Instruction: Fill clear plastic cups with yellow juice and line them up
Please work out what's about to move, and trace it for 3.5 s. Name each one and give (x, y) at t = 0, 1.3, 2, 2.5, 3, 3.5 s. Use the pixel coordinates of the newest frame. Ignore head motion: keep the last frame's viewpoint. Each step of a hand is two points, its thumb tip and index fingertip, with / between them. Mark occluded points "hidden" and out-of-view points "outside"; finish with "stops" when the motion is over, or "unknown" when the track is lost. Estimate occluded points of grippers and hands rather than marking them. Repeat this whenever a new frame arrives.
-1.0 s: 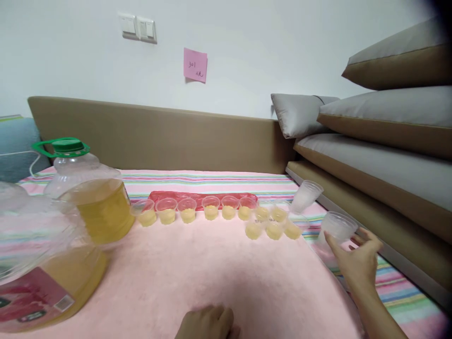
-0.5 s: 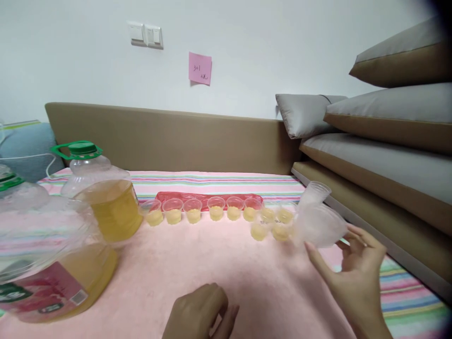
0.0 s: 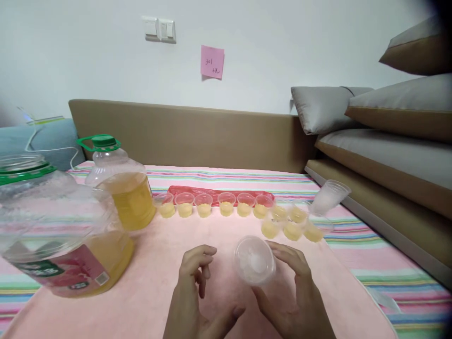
stack of clear plastic cups: (254, 261) (240, 266) (249, 256) (320, 241) (372, 230) (361, 234)
clear plastic cup: hidden hidden (216, 254) (214, 259) (219, 267) (222, 264)
left hand: (237, 298)/(213, 261) (233, 284)/(213, 261) (214, 268)/(193, 262) (211, 271)/(193, 252) (217, 277)/(205, 250) (220, 276)/(206, 246)
right hand: (263, 277)/(275, 252) (259, 278)/(250, 268) (267, 270)/(262, 256) unknown

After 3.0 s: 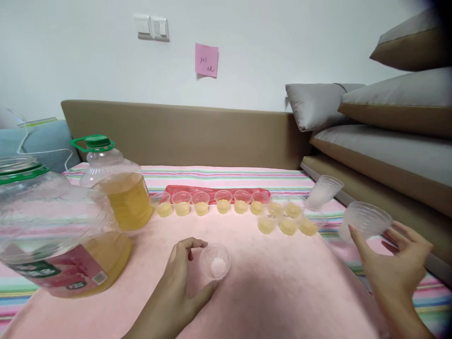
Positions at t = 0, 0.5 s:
stack of clear plastic cups: (364, 222) (354, 227)
right hand: (343, 225)/(393, 223) (339, 227)/(379, 226)

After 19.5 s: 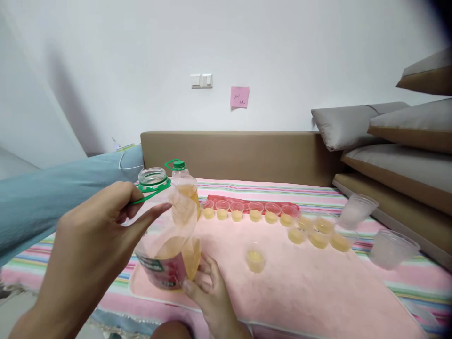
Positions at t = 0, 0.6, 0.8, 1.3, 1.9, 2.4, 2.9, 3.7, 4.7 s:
clear plastic cup: (256, 258) (256, 258) (256, 258) (256, 258) (256, 252) (256, 253) (260, 247) (277, 225) (278, 225)
open juice jug with pink label: (167, 235) (161, 225) (161, 227) (154, 221) stops
left hand: (169, 199)/(128, 217) (163, 195)/(141, 204) (163, 197)/(149, 202) (188, 218)/(189, 215) (227, 220)/(220, 234) (235, 230)/(230, 243) (236, 229)/(231, 242) (238, 230)/(232, 243) (239, 232)/(234, 245)
right hand: (187, 280)/(200, 253) (164, 253)/(172, 238) (167, 260)/(171, 243) (242, 239)/(241, 239) (260, 261)/(264, 237) (260, 264)/(261, 245) (266, 243)/(269, 239) (276, 222)/(289, 222) (277, 223)/(291, 221)

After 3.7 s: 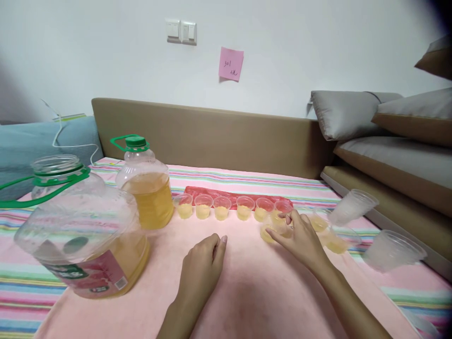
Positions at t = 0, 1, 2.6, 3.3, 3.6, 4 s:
stack of clear plastic cups: (393, 251) (393, 251) (393, 247) (398, 252) (418, 242) (302, 260)
right hand: (272, 227)/(286, 225) (271, 226)/(288, 223) (372, 248)/(428, 252) (383, 246)/(438, 251) (392, 252)/outside (304, 281)/(328, 257)

